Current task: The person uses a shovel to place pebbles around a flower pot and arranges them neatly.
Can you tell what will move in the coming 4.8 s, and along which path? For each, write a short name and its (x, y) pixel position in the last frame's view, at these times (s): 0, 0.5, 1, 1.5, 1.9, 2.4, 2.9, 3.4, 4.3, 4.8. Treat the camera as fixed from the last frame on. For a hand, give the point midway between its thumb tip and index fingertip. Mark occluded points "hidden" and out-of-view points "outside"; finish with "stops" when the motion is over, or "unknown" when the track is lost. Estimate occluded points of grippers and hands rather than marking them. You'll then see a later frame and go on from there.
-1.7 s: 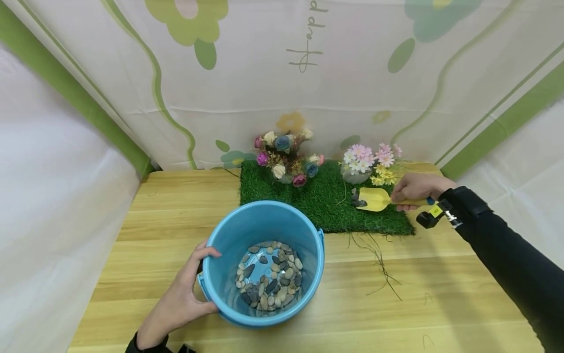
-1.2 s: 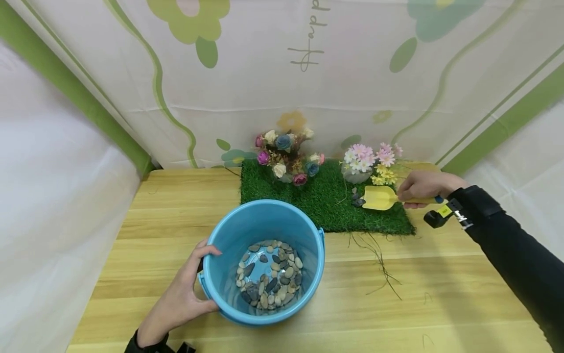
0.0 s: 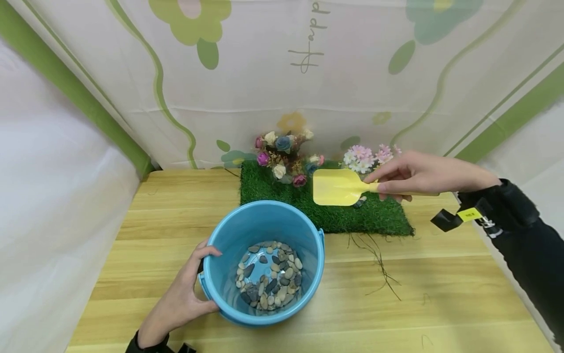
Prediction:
yellow toy shovel: (347, 187) (309, 199) (282, 220) (269, 231) (268, 237) (269, 245) (271, 248) (267, 254) (257, 265) (256, 268)
right hand: (374, 190) (338, 196) (301, 218) (290, 227) (283, 232) (276, 243) (275, 245) (278, 253) (273, 260) (272, 264)

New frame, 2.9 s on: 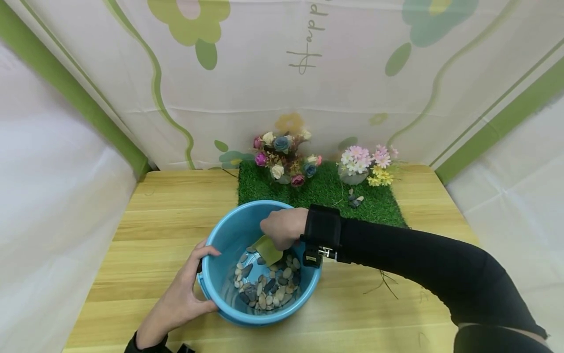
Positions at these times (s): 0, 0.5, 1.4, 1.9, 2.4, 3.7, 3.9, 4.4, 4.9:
yellow toy shovel: (270, 248) (265, 254) (255, 264) (255, 268) (255, 272) (254, 268) stops
right hand: (274, 245) (277, 253) (272, 259) (271, 263) (272, 266) (269, 256) stops

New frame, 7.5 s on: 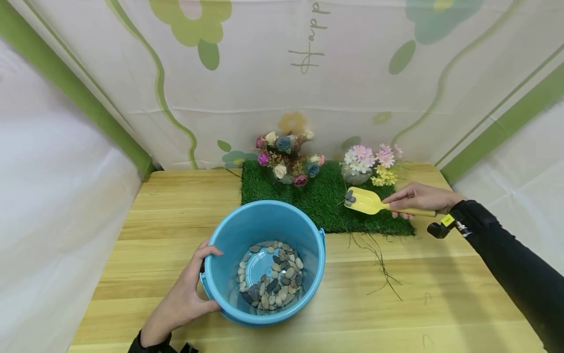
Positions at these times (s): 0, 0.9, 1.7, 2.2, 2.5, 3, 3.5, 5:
yellow toy shovel: (371, 203) (374, 204) (375, 201) (379, 198) (374, 202) (359, 194) (336, 184) (272, 256)
right hand: (392, 207) (392, 206) (388, 203) (394, 202) (394, 204) (380, 199) (359, 189) (288, 248)

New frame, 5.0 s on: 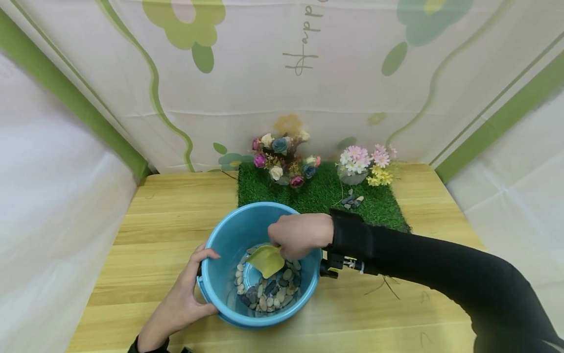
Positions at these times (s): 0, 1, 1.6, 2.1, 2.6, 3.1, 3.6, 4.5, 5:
yellow toy shovel: (270, 258) (269, 264) (268, 265) (261, 268) (262, 267) (257, 267) (255, 268) (254, 274) (254, 275)
right hand: (285, 249) (281, 259) (278, 261) (268, 262) (267, 260) (266, 262) (263, 259) (267, 271) (270, 270)

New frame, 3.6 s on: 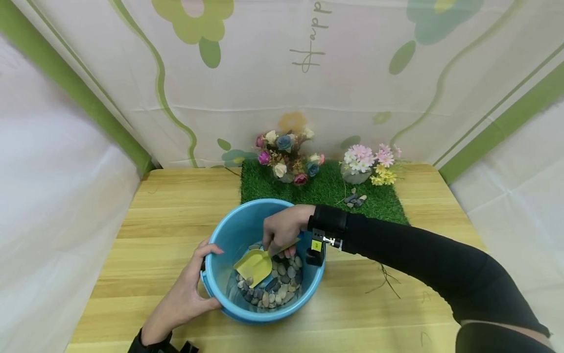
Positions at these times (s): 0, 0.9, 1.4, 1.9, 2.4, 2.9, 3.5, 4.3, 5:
yellow toy shovel: (258, 265) (257, 271) (257, 272) (258, 271) (260, 272) (269, 261) (273, 263) (263, 270) (260, 269)
right hand: (266, 256) (270, 268) (274, 267) (276, 265) (278, 264) (284, 257) (284, 255) (277, 262) (273, 264)

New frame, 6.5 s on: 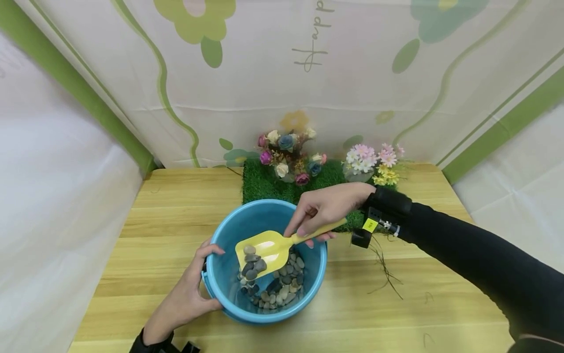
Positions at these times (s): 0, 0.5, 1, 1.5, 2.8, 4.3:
yellow toy shovel: (274, 248) (294, 222) (329, 189) (357, 188) (361, 200) (357, 188)
bunch of gray and tan pebbles: (252, 263) (270, 231) (305, 191) (337, 186) (345, 203) (340, 205)
right hand: (294, 239) (317, 217) (354, 188) (382, 190) (376, 197) (373, 186)

